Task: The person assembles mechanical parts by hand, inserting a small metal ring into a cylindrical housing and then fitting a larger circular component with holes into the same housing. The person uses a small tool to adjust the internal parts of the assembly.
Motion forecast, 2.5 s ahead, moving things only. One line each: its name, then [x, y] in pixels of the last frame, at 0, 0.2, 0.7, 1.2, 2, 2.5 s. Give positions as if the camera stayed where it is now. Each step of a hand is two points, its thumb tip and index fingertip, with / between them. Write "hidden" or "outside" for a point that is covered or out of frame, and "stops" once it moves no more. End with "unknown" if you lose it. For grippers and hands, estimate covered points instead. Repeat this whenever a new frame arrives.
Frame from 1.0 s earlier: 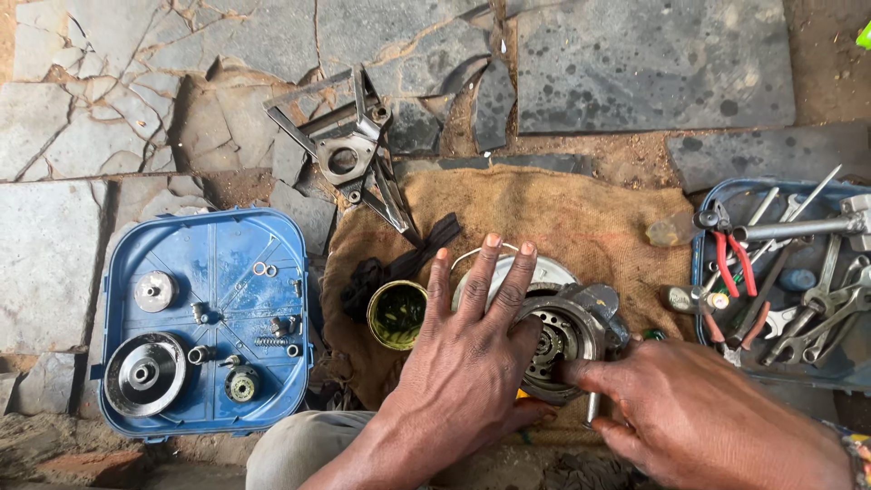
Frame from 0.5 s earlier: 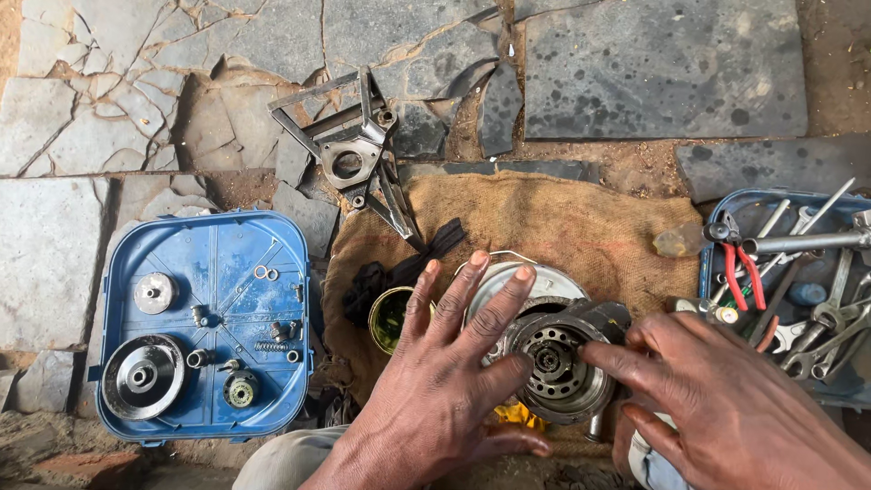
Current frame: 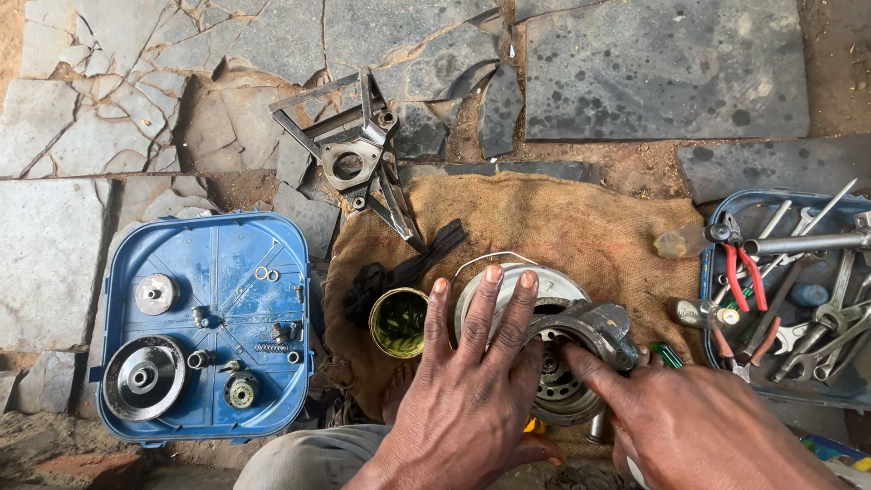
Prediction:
cylindrical metal housing: [589, 342] [590, 344] [580, 343] [569, 326] [563, 319] [560, 315]
left hand: [552, 466]/[527, 347] [556, 458]/[532, 342] [541, 436]/[532, 334] [543, 420]/[525, 338] stops
right hand: [636, 425]/[586, 354] [624, 432]/[594, 370] [630, 402]/[618, 325] [574, 430]/[585, 373] [571, 422]/[570, 355] [574, 420]/[564, 352]

